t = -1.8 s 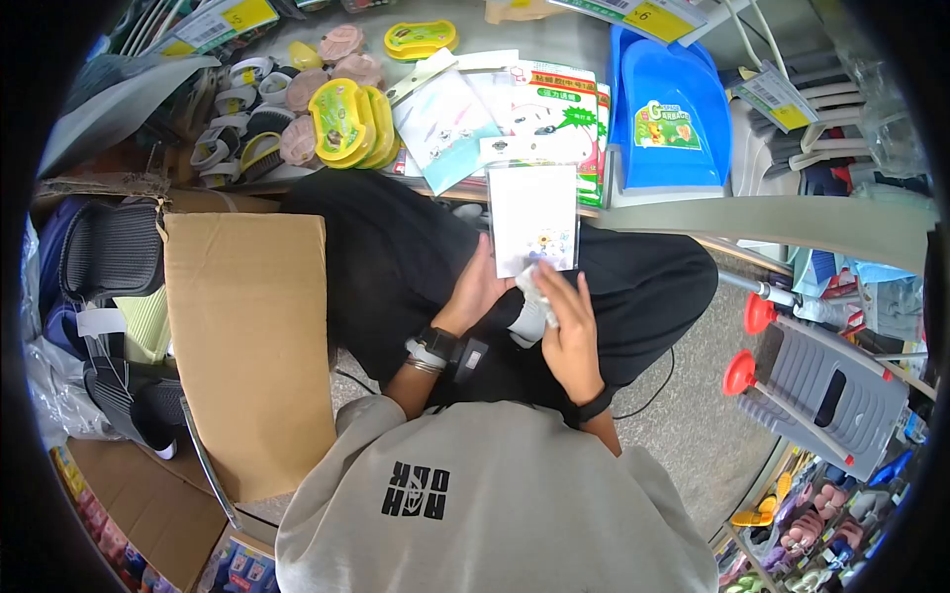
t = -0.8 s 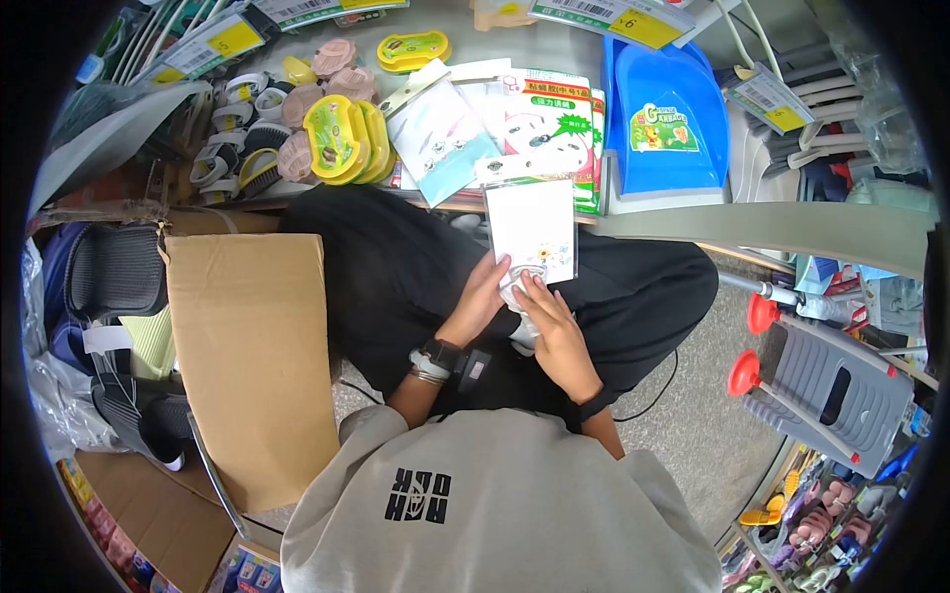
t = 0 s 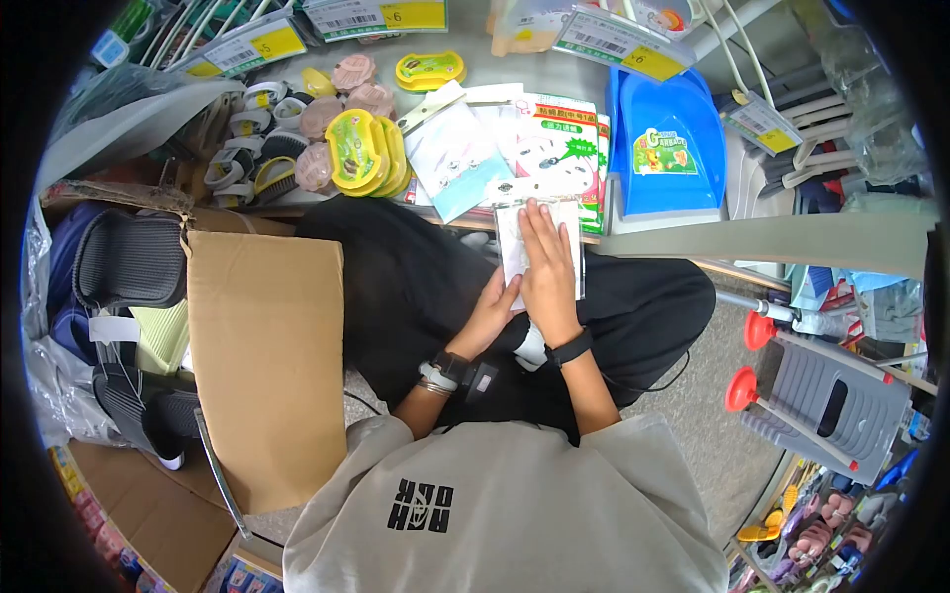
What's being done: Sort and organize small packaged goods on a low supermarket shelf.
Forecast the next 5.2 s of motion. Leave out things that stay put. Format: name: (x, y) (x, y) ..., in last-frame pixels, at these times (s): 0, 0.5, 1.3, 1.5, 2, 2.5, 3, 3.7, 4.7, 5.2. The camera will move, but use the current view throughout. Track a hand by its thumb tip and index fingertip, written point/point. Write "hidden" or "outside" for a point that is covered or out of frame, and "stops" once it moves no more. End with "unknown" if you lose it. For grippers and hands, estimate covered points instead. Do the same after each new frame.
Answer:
white plastic-wrapped packet with small cartoon print: (540, 243) (538, 242) (540, 242) (541, 242) (543, 245) (542, 244) (536, 237) (564, 251) (559, 235) (551, 232)
crumpled white wiping cloth: (525, 216) (569, 181) (566, 180) (575, 190) (582, 235) (569, 301) (538, 268) hidden (560, 320) (604, 253)
left hand: (518, 274)/(525, 258) (518, 273)/(526, 263) (520, 275)/(528, 260) (519, 274)/(528, 262) (520, 275)/(529, 264) (520, 276)/(529, 266) (488, 269)/(523, 258) (497, 273)/(528, 261) (528, 291)/(533, 282) (532, 291)/(539, 275)
right hand: (538, 260)/(529, 210) (574, 223)/(569, 180) (580, 221)/(567, 177) (585, 227)/(578, 178) (575, 284)/(566, 239) (576, 333)/(567, 293) (518, 309)/(535, 265) (577, 310)/(585, 278) (565, 301)/(565, 283) (607, 258)/(605, 234)

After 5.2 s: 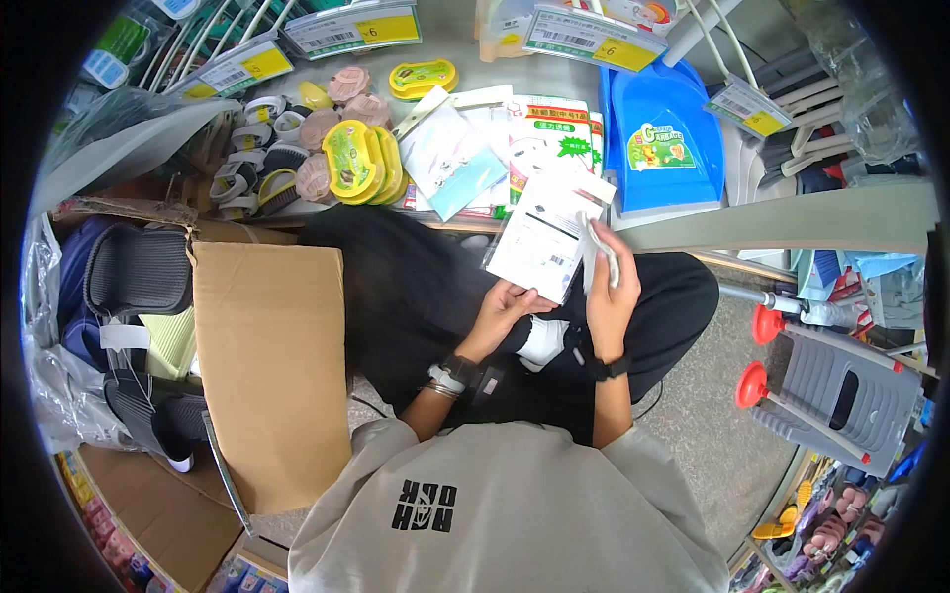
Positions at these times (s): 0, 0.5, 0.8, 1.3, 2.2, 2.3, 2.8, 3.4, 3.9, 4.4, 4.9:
crumpled white wiping cloth: (598, 249) (564, 230) (541, 276) (523, 263) (569, 219) (567, 223) (546, 274) (590, 212) (549, 281) (539, 213) (518, 264)
right hand: (601, 254)/(598, 231) (570, 268)/(555, 231) (553, 309)/(537, 281) (542, 291)/(524, 271) (575, 259)/(562, 224) (573, 265)/(558, 231) (556, 311)/(540, 287) (580, 251)/(571, 214) (562, 305)/(548, 277) (546, 254)/(536, 216) (536, 290)/(515, 261)

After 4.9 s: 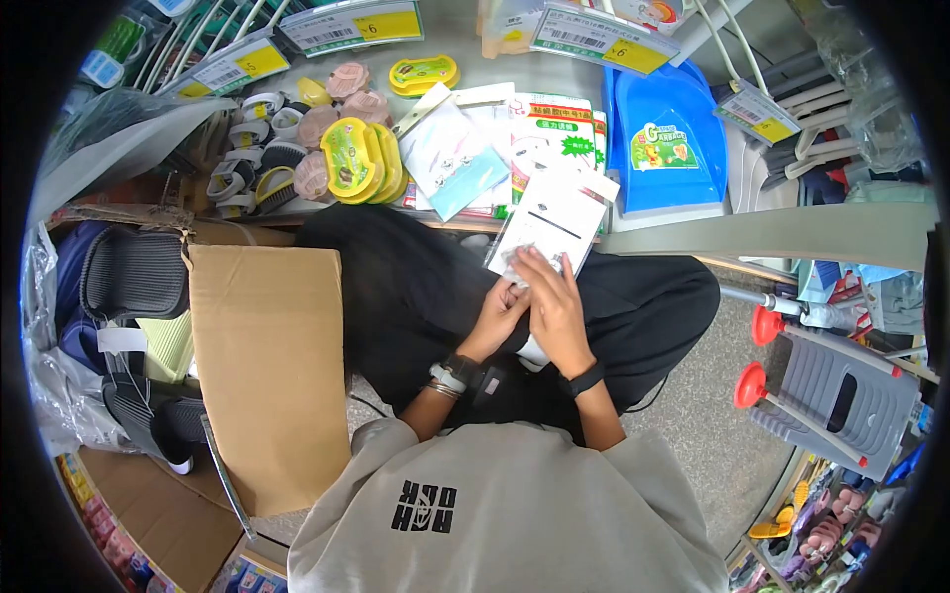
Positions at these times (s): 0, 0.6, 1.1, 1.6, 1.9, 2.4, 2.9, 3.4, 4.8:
crumpled white wiping cloth: (520, 265) (515, 225) (529, 231) (519, 230) (534, 219) (560, 199) (528, 234) (520, 259) (556, 264)
left hand: (529, 291)/(533, 272) (530, 295)/(530, 277) (533, 291)/(538, 273) (532, 298)/(533, 282) (533, 305)/(532, 292) (539, 299)/(539, 272) stops
right hand: (537, 292)/(517, 262) (525, 267)/(507, 238) (545, 254)/(530, 231) (528, 267)/(513, 236) (518, 294)/(500, 273) (570, 228)/(559, 197) (536, 273)/(519, 244) (533, 286)/(518, 266) (559, 296)/(547, 271)

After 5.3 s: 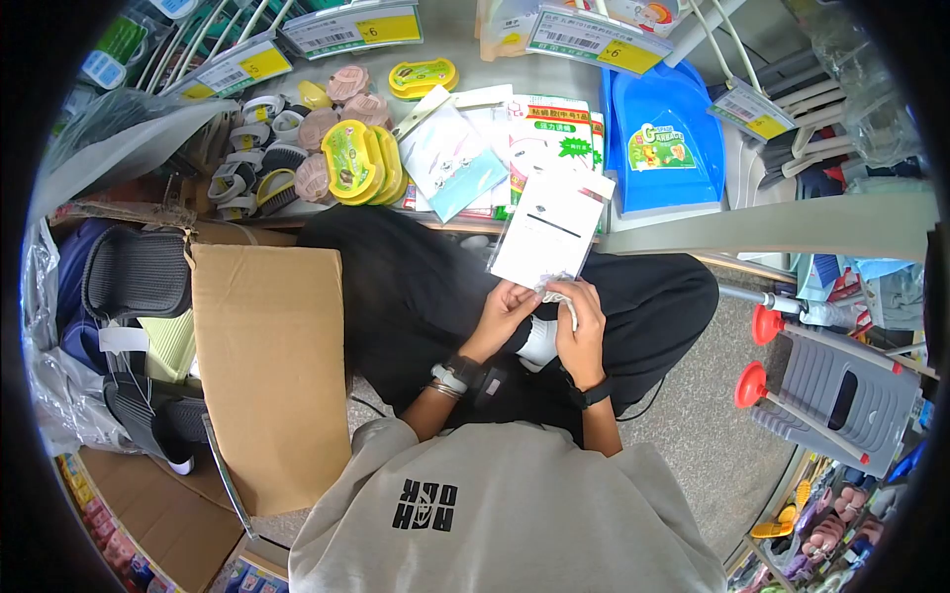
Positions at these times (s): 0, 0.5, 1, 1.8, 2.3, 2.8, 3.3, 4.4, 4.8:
white plastic-wrapped packet with small cartoon print: (551, 228) (551, 228) (550, 227) (552, 229) (552, 231) (576, 174) (571, 164) (546, 160) (548, 164)
crumpled white wiping cloth: (560, 294) (554, 300) (546, 315) (570, 320) (558, 324) (584, 261) (583, 251) (553, 211) (506, 173)
right hand: (565, 305)/(554, 288) (565, 304)/(555, 287) (556, 316)/(546, 301) (575, 318)/(570, 305) (558, 303)/(553, 309) (606, 230)/(588, 234) (598, 216)/(587, 220) (542, 192)/(544, 181) (483, 182)/(503, 149)

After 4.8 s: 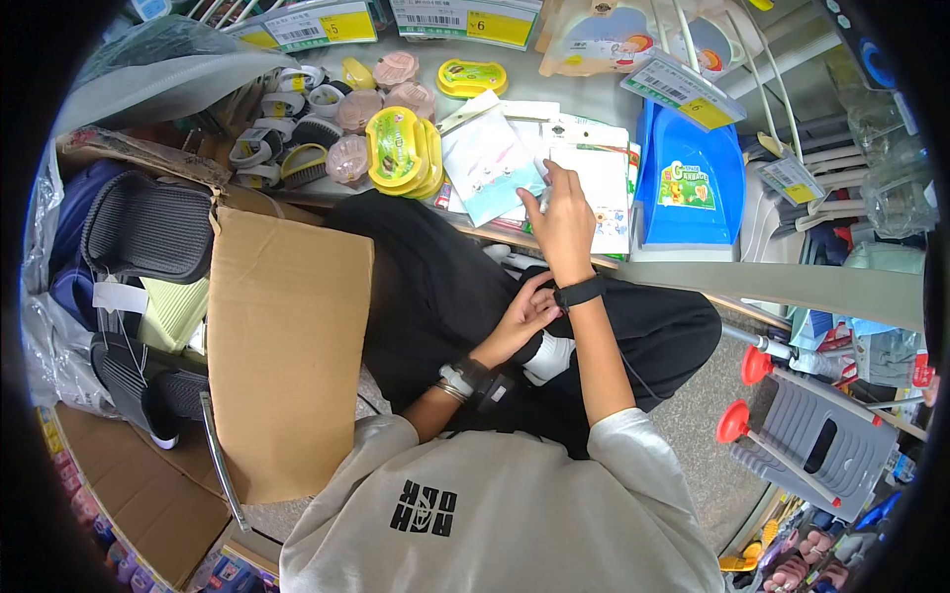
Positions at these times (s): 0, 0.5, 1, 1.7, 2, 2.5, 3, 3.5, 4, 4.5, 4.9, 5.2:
white and light blue plastic-wrapped packet: (491, 160) (495, 181) (532, 261) (507, 250) (524, 260) (522, 260) (531, 260) stops
crumpled white wiping cloth: (548, 190) (552, 243) (572, 351) (617, 288) (597, 236) (539, 277) (550, 322) (537, 313) (569, 245) (512, 319) (559, 306) (555, 263)
left hand: (555, 309)/(557, 275) (555, 314)/(558, 281) (552, 340)/(562, 316) (514, 319)/(545, 293) (522, 320)/(554, 300) (508, 293)/(530, 277) (497, 282)/(540, 274) (489, 274)/(533, 269) (499, 283)/(531, 268) (491, 286)/(528, 290) (499, 287)/(535, 276) (531, 302)/(541, 279)
right hand: (524, 194)/(549, 166) (531, 213)/(537, 189) (580, 316)/(582, 296) (619, 286)/(639, 261) (599, 243)/(600, 213) (548, 305)/(533, 270) (556, 330)/(545, 304) (545, 336)/(531, 305) (575, 265)/(571, 227) (516, 338)/(504, 311) (561, 309)/(560, 292) (560, 274)/(559, 246)

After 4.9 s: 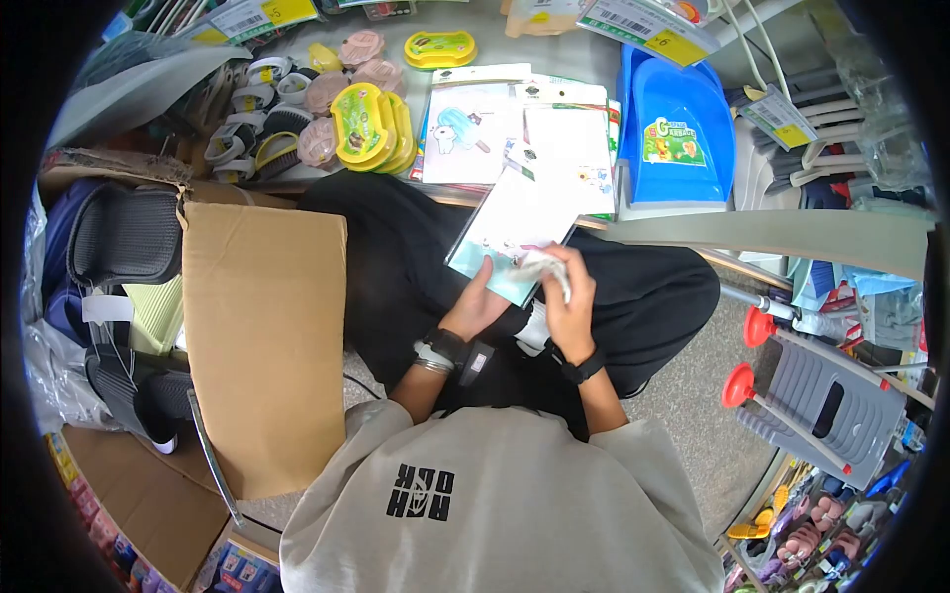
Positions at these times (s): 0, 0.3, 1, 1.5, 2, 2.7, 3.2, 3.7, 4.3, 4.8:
white and light blue plastic-wrapped packet: (515, 227) (517, 226) (521, 222) (524, 223) (518, 239) (543, 234) (541, 214) (545, 213) stops
crumpled white wiping cloth: (543, 270) (536, 225) (497, 243) (485, 249) (511, 291) (525, 318) (547, 276) (597, 260) (581, 214) (526, 260)
left hand: (481, 255)/(519, 242) (516, 269)/(526, 245) (525, 280)/(524, 254) (522, 279)/(514, 253) (517, 284)/(520, 274) (512, 247)/(466, 204) (513, 269)/(507, 228) (522, 275)/(521, 241) (529, 282)/(524, 236) (527, 281)/(522, 235)
right hand: (545, 274)/(544, 255) (542, 237)/(538, 207) (510, 252)/(497, 222) (500, 276)/(477, 249) (510, 289)/(502, 272) (526, 281)/(522, 264) (531, 259)/(538, 246) (598, 264)/(617, 238) (580, 239)/(577, 214) (542, 280)/(528, 265)

